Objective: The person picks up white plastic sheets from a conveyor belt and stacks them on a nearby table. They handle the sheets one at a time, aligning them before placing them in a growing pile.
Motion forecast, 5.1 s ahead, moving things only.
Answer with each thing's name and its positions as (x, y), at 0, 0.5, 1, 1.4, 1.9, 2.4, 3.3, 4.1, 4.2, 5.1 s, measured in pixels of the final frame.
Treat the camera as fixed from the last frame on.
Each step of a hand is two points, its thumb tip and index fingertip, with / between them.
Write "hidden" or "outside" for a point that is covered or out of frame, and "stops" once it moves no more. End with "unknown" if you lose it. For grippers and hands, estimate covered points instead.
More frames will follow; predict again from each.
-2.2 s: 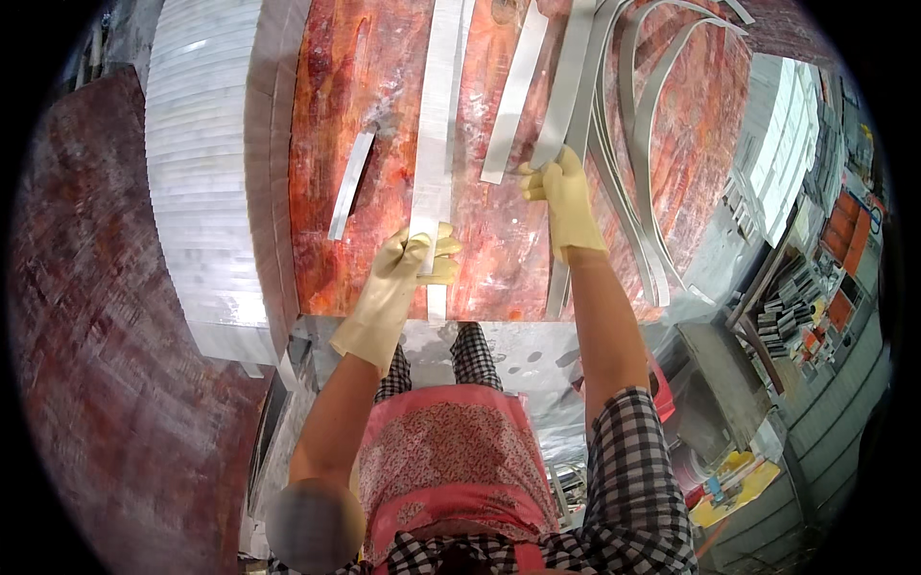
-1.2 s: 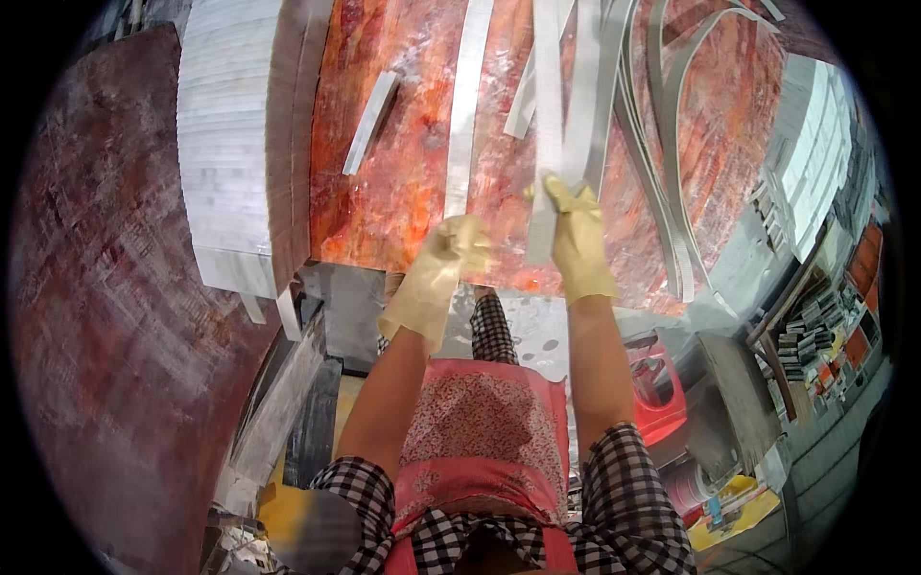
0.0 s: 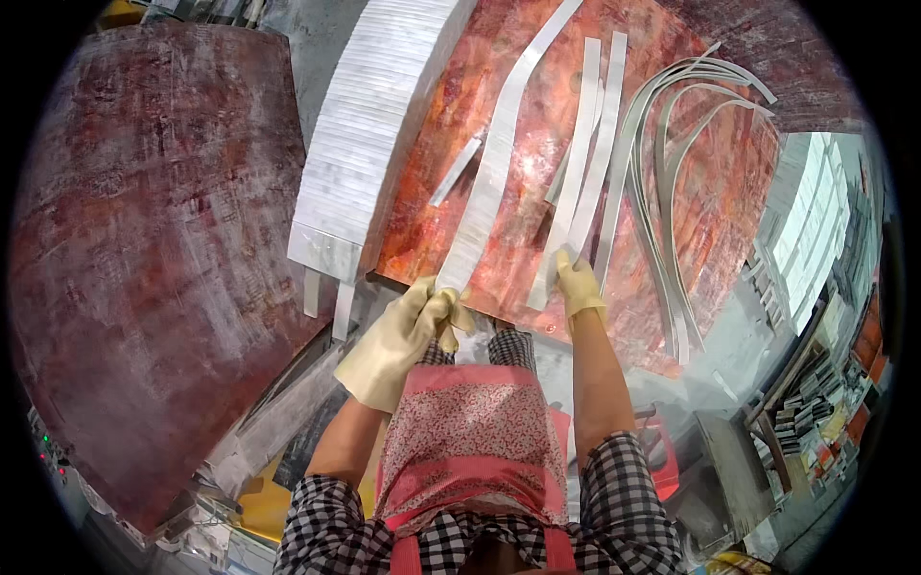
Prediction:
long white strip: (499, 144) (448, 192) (410, 79) (384, 89) (378, 78) (373, 83) (372, 158) (367, 77) (367, 70) (362, 58)
medium white strip: (577, 165) (511, 116) stops
shorter white strip: (604, 141) (590, 116) stops
left hand: (445, 293)/(459, 293) (332, 377)/(350, 384) (326, 310)/(348, 313) (332, 270)/(346, 275) (348, 224)/(367, 230) (348, 223)/(368, 226) (319, 291)/(334, 298) (330, 273)/(339, 288) (325, 276)/(333, 289) (337, 266)/(332, 235)
right hand: (560, 248)/(561, 251) (522, 67)/(504, 67) outside (448, 24)/(467, 20) (425, 91)/(439, 75) (389, 110)/(402, 83) (374, 125)/(367, 85) (355, 130)/(361, 90) (355, 126)/(361, 86) (358, 111)/(364, 70)

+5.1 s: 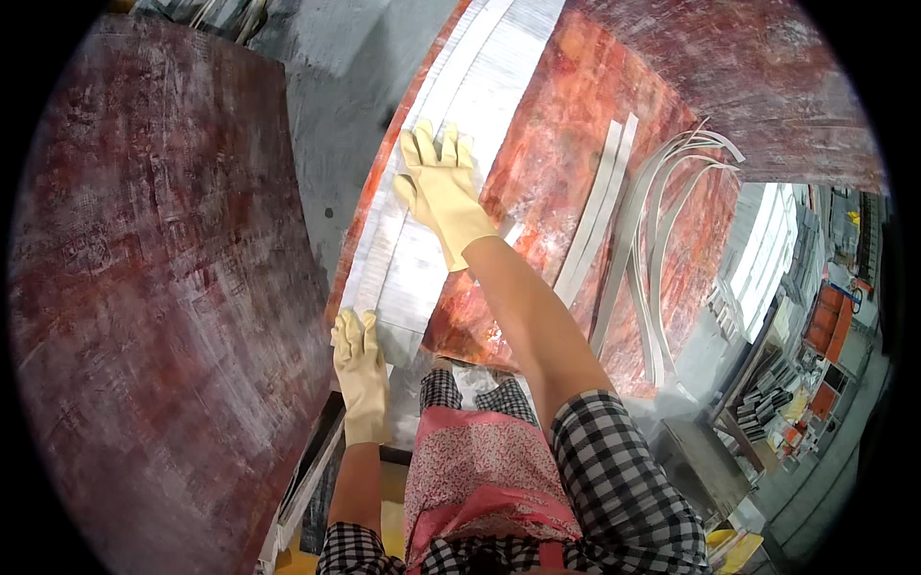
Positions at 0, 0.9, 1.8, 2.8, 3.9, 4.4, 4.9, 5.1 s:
long white strip: (424, 126) (409, 148) (392, 183) stops
medium white strip: (590, 213) (590, 213) (566, 251) (596, 271) (584, 266) (521, 369) (548, 165) (542, 60)
shorter white strip: (607, 206) (607, 206) (581, 248) (597, 271) (577, 281) (535, 352) (552, 184) (547, 87)
left hand: (372, 344)/(370, 314) (369, 344)/(367, 315) (464, 385)/(471, 366) (544, 360)/(525, 326) (498, 390)/(483, 367) (405, 464)/(403, 428) (436, 342)/(433, 335) (464, 237)/(452, 238)
right hand: (402, 181)/(409, 134) (406, 180)/(408, 142) (531, 301)/(556, 316) (563, 327)/(550, 328) (509, 364)/(495, 360) (546, 297)/(531, 278) (583, 81)/(547, 71) outside

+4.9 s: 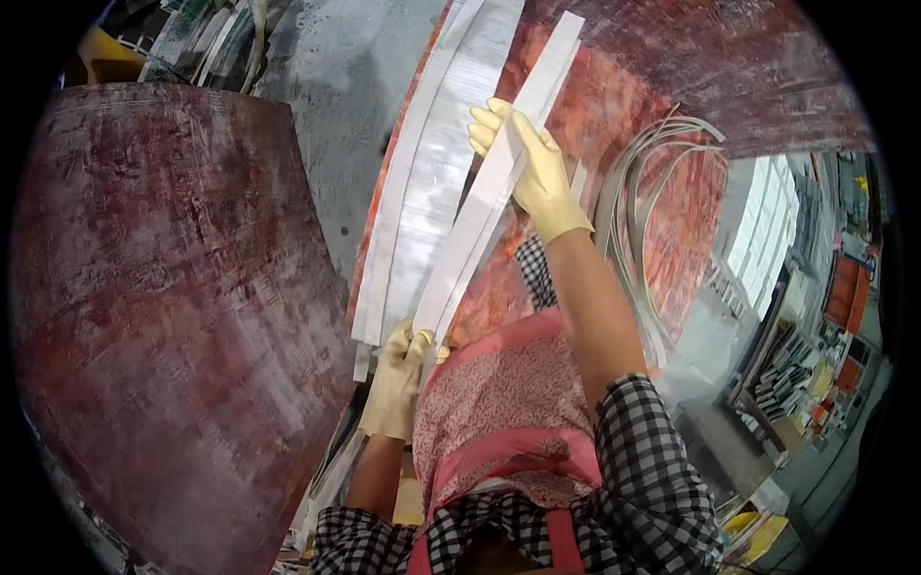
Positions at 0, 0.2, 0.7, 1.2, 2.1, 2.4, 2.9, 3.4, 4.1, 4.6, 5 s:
medium white strip: (486, 187) (478, 110) (476, 66) (438, 82) (430, 257) (422, 265) (421, 253) (419, 259) stops
shorter white strip: (502, 197) (494, 113) (496, 64) (485, 91) (484, 125) (484, 124) (475, 105) stops
left hand: (427, 327)/(429, 323) (442, 245)/(438, 245) (451, 156)/(448, 163) (415, 191)/(420, 198) (392, 388)/(395, 385) (393, 390)/(393, 385) (393, 381)/(393, 376) stops
right hand: (517, 111)/(492, 104) (505, 29)/(480, 30) (484, 86)/(477, 89) (477, 110)/(468, 111) (485, 108)/(485, 113) (482, 101)/(488, 110) (466, 148)/(462, 110) (468, 159)/(459, 140) (466, 158)/(454, 137) (470, 156)/(461, 138) (469, 159)/(451, 141)

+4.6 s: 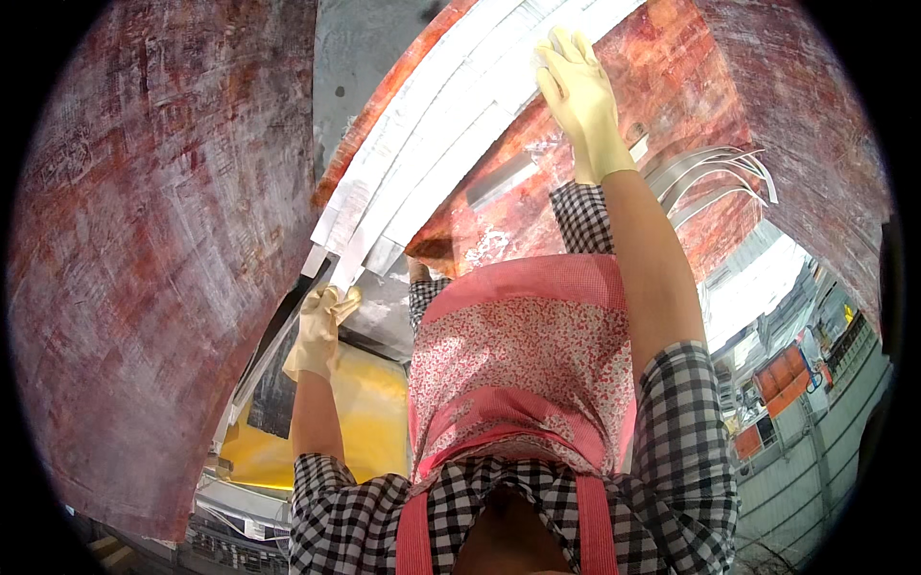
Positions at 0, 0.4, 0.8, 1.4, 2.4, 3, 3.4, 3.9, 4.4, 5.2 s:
medium white strip: (413, 161) (419, 164) (429, 163) (444, 151) (472, 113) (461, 121) (453, 127) (452, 122) (434, 141) (416, 173)
shorter white strip: (593, 24) (593, 24) (593, 24) (595, 21) (627, 5) (632, 13) (622, 15) (628, 10) (591, 23) (747, 77)
left hand: (332, 289)/(341, 286) (338, 291)/(345, 287) (346, 296)/(352, 294) (359, 302)/(357, 313) (360, 297)/(364, 304) (341, 297)/(344, 291) (339, 302)/(341, 296) (335, 302)/(339, 296) (335, 304)/(341, 296) (344, 295)/(348, 287)
right hand: (542, 72)/(540, 45) (540, 74)/(526, 42) (536, 74)/(528, 44) (515, 71)/(546, 36) (539, 97)/(522, 110) (545, 90)/(526, 98) (541, 91)/(527, 105) (542, 84)/(526, 98) (536, 75)/(521, 97) (557, 105)/(549, 104)

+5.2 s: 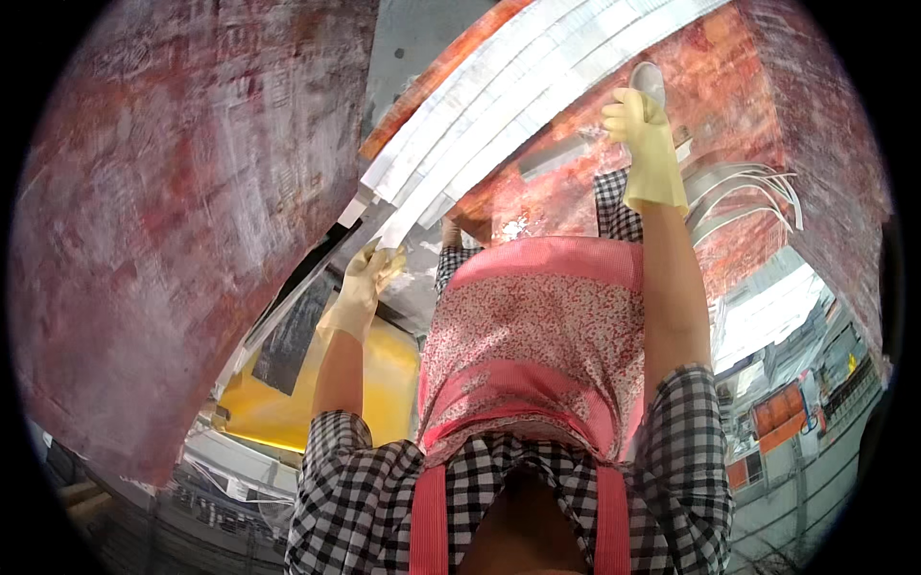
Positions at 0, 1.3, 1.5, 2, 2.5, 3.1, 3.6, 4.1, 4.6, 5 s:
medium white strip: (482, 137) (500, 89) stops
left hand: (384, 251)/(387, 245) (318, 265)/(329, 238) (313, 342)/(346, 273) (368, 504)/(393, 466) (355, 480)/(353, 473) (344, 460)/(345, 451) (346, 462)/(350, 455) (361, 467)/(366, 456) (361, 464)/(369, 454) (361, 468)/(371, 461)
right hand: (622, 97)/(613, 95) (687, 296)/(662, 245) (550, 428)/(507, 384) (373, 442)/(365, 429) (356, 435)/(375, 431) (320, 457)/(328, 447) (343, 459)/(348, 450) (324, 450)/(333, 443) (345, 420)/(352, 418) (406, 362)/(406, 365)

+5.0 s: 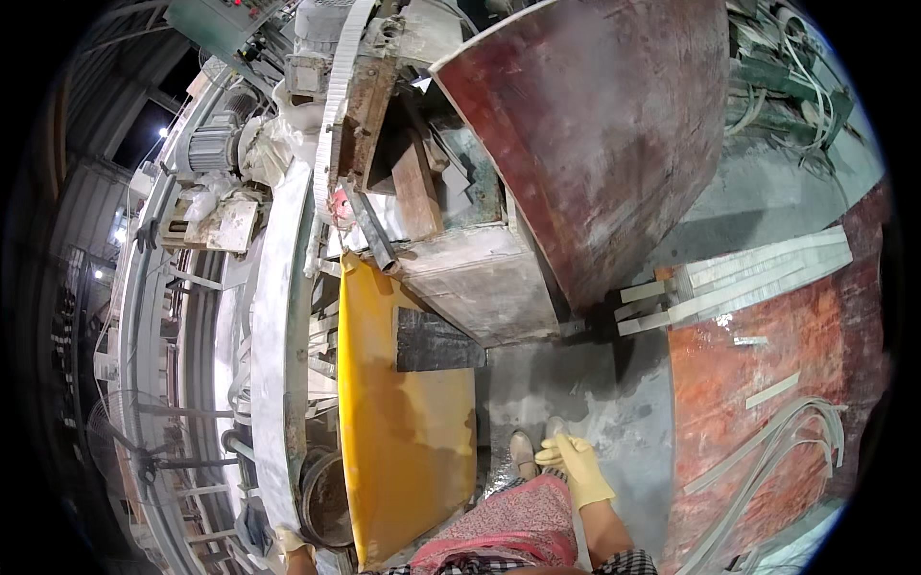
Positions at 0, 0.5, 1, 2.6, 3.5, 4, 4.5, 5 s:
bundle of short white pieces: hidden hidden (310, 516) (292, 507) (282, 475) (287, 469) (281, 459) (289, 441)
left hand: (271, 519)/(282, 528) (326, 536)/(303, 529) (312, 552)/(307, 539) (266, 511)/(285, 494) (261, 478)/(264, 469) (268, 469)/(261, 461) (261, 450)/(244, 451) (265, 437)/(253, 419)
right hand: (558, 434)/(544, 442) (544, 381)/(538, 395) (323, 487)/(332, 479) (299, 526)/(296, 509) (284, 487)/(293, 473) (286, 452)/(292, 442) (292, 447)/(280, 413) (276, 430)/(288, 427)

